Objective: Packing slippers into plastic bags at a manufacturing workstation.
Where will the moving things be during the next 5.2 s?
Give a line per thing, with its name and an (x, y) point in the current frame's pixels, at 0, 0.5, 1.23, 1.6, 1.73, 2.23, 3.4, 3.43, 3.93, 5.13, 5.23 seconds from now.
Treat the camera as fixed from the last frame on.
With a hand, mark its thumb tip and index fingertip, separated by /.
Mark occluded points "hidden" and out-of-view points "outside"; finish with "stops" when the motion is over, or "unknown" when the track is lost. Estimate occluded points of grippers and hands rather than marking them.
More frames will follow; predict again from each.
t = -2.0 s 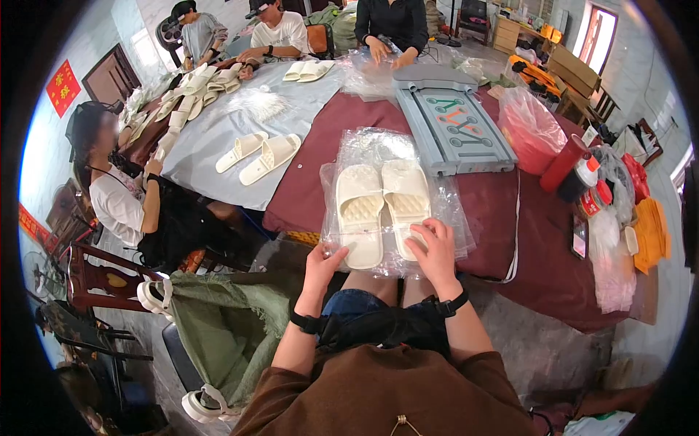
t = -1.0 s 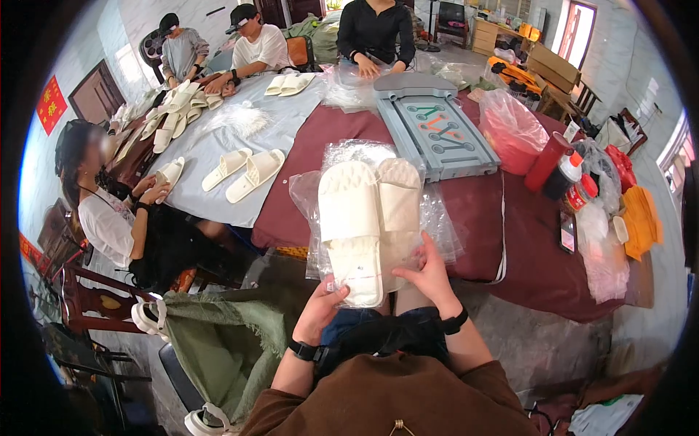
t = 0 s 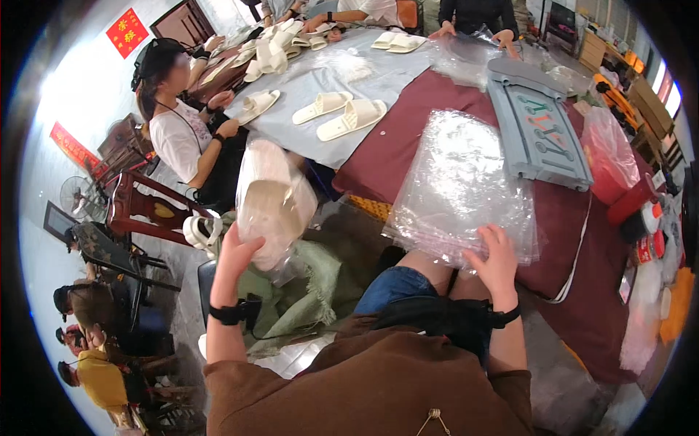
bagged pair of cream slippers: (271, 205) (278, 279) hidden hidden hidden hidden hidden hidden hidden hidden hidden
pair of cream slippers: (340, 113) (340, 113) (340, 113) (340, 113) (340, 113) (338, 117) (486, 190) (487, 191) (480, 200) (511, 217) (532, 235)
left hand: (261, 240)/(256, 220) (269, 282)/(268, 284) (295, 273)/(290, 271) (320, 164)/(307, 149) (330, 144)/(314, 130) (335, 146)/(324, 142) (476, 217)/(478, 207) (479, 225)/(480, 210) (454, 260)/(456, 235) (447, 236)/(464, 206) (456, 235)/(474, 204)
right hand: (467, 253)/(481, 232) (467, 251)/(481, 230) (464, 251)/(478, 231) (464, 252)/(480, 232) (464, 253)/(480, 233) (461, 255)/(476, 234) (498, 228)/(488, 228) (499, 227)/(490, 226) (506, 239)/(503, 229) (518, 217)/(518, 226) (539, 235)/(535, 242)

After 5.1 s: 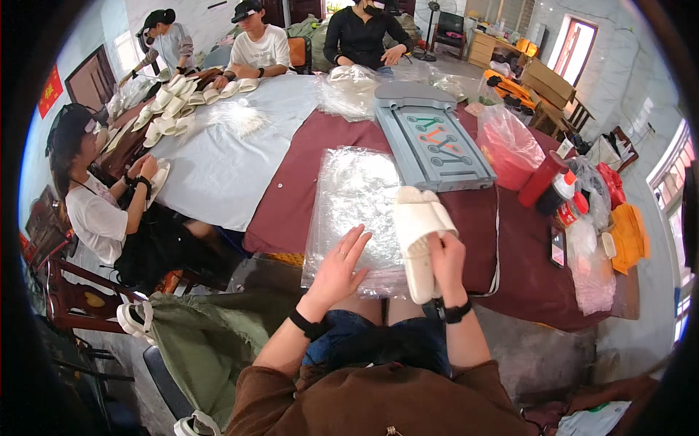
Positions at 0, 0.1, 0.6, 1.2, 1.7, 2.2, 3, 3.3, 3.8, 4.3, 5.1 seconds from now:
pair of cream slippers: (424, 238) (449, 247) (462, 269) (410, 296) (408, 300) (383, 259) (364, 223) (364, 223) (364, 223) (362, 232) (359, 233)
clear plastic bag: (358, 220) (365, 219) (372, 226) (355, 222) (354, 229) (378, 242) (376, 245) (373, 248) (371, 258) (369, 255) (361, 237)
left hand: (367, 271)/(376, 240) (376, 268)/(384, 235) (364, 279)/(371, 263) (376, 274)/(376, 237) (365, 261)/(370, 244) (388, 289)/(406, 271) (331, 313)/(312, 271) (309, 303)/(301, 273) (294, 309)/(296, 284) (307, 293)/(311, 283) (308, 261)/(296, 247)
right hand: (431, 234)/(434, 241) (456, 243)/(455, 250) (470, 267)/(464, 267) (422, 300)/(421, 289) (415, 302)/(421, 299) (387, 270)/(390, 264) (390, 331)/(384, 317) (435, 265)/(440, 253) (438, 273)/(436, 253) (431, 279)/(427, 270) (419, 262)/(428, 253)

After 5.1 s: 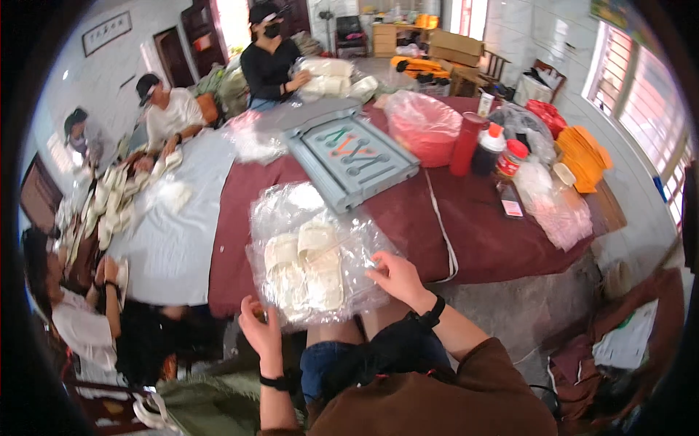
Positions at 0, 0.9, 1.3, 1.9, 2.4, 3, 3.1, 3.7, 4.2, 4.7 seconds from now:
water bottle with white and orange lid: (488, 149) (493, 150) (496, 151) (410, 236) (322, 326) (330, 325) (328, 325) (342, 321) (343, 346) (363, 385)
left hand: (270, 309)/(253, 300) (316, 306)/(300, 279) (317, 304)/(300, 281) (384, 305)/(333, 250) (368, 350)/(317, 304) (371, 345)/(325, 305) (369, 345)/(323, 305) (373, 343)/(326, 300) (370, 359)/(322, 300) (344, 359)/(273, 336)
right hand: (370, 273)/(376, 261) (482, 155)/(510, 140) (490, 153)/(515, 146) (406, 270)/(433, 207) (343, 364)/(334, 287) (335, 343)/(319, 310) (333, 340)/(319, 311) (340, 254)/(327, 275) (386, 235)/(336, 230) (427, 272)/(403, 275)

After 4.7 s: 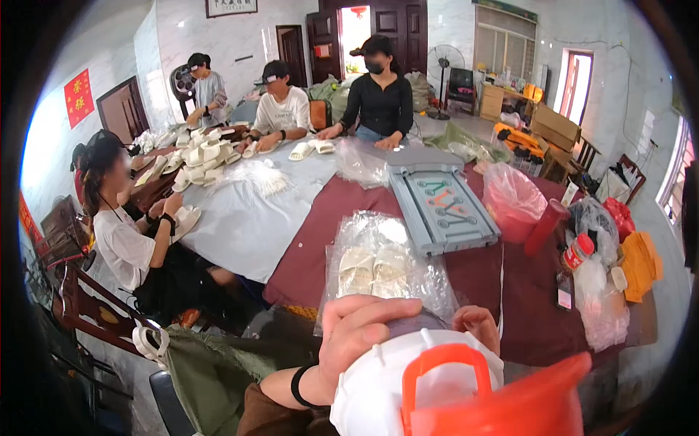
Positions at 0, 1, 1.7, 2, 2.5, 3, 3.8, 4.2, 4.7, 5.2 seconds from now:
water bottle with white and orange lid: (421, 381) outside outside outside outside (447, 351) (430, 315) (431, 310) (426, 318) (437, 315)
left hand: (414, 358)/(391, 314) (445, 362)/(398, 349) (473, 369)/(455, 381) (470, 370)/(457, 377) (465, 360)/(454, 339) (439, 339)/(435, 294) (415, 358)/(410, 298) (415, 366)/(402, 308) stops
right hand: (484, 323)/(464, 320) (488, 319)/(473, 317) (486, 319)/(471, 316) (484, 317)/(470, 315) (496, 318)/(480, 317) (480, 321)/(470, 322) (486, 317)/(468, 308) (449, 319)/(459, 255) (397, 356)/(414, 302) (404, 352)/(453, 290)

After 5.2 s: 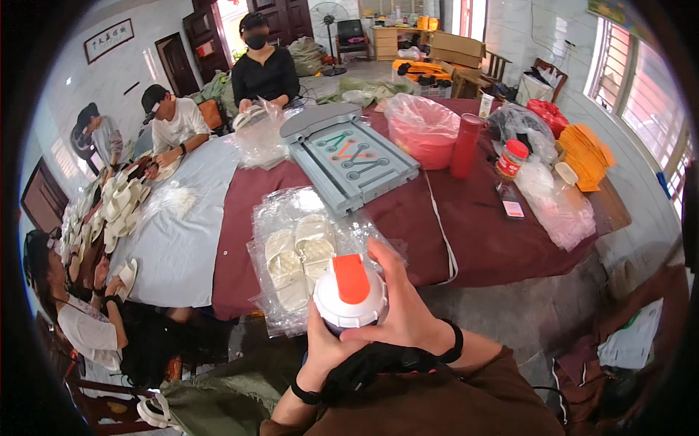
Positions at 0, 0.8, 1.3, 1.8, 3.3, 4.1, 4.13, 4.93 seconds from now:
pair of cream slippers: (299, 258) (299, 258) (299, 258) (299, 258) (313, 281) (316, 290) (316, 291) (322, 294)
clear plastic bag: (306, 264) (306, 264) (306, 264) (306, 264) (319, 282) (321, 290) (322, 291) (328, 298)
water bottle with white and orange lid: (349, 292) (515, 164) (495, 156) (492, 151) (487, 154) stops
left hand: (374, 336)/(338, 286) (336, 321)/(323, 298) (322, 325)/(314, 308) (328, 324)/(321, 308) (286, 313)/(288, 317) (315, 320)/(313, 315) (317, 322)/(316, 318) (317, 336)/(315, 312)
right hand: (347, 333)/(369, 252) (509, 164)/(530, 147) (490, 158)/(506, 138) (496, 157)/(514, 142) (343, 303)/(339, 284) (351, 304)/(350, 285) (352, 305)/(350, 286) (357, 306)/(361, 273)

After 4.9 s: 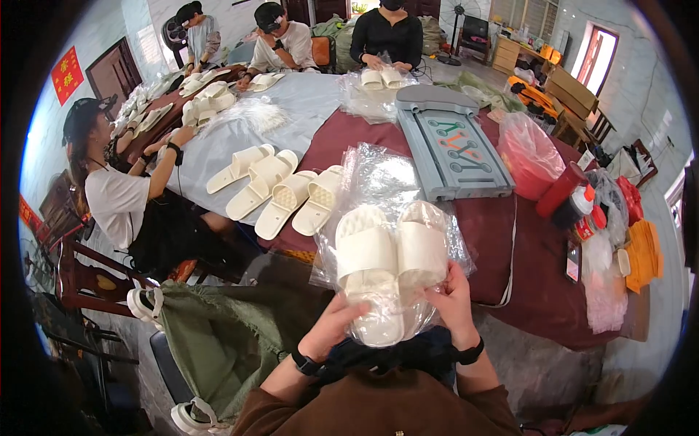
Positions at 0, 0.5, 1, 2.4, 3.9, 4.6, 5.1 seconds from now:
pair of cream slippers: (390, 267) (266, 263) (230, 335) hidden hidden hidden hidden
clear plastic bag: (390, 272) (274, 272) (235, 339) hidden hidden hidden hidden
pair of cream slippers: (303, 202) (303, 202) (303, 202) (299, 182) (394, 234) (456, 272) (454, 277)
left hand: (366, 305)/(372, 280) (269, 307)/(268, 286) (225, 344)/(225, 344) (301, 175)/(293, 176) (380, 283)/(377, 256) (379, 225)/(353, 210) (364, 218)/(358, 207)
right hand: (414, 292)/(431, 262) (399, 294)/(404, 253) (420, 267)/(423, 251) (401, 298)/(406, 273) (384, 230)/(397, 232) (466, 270)/(466, 283) (462, 277)/(462, 288)

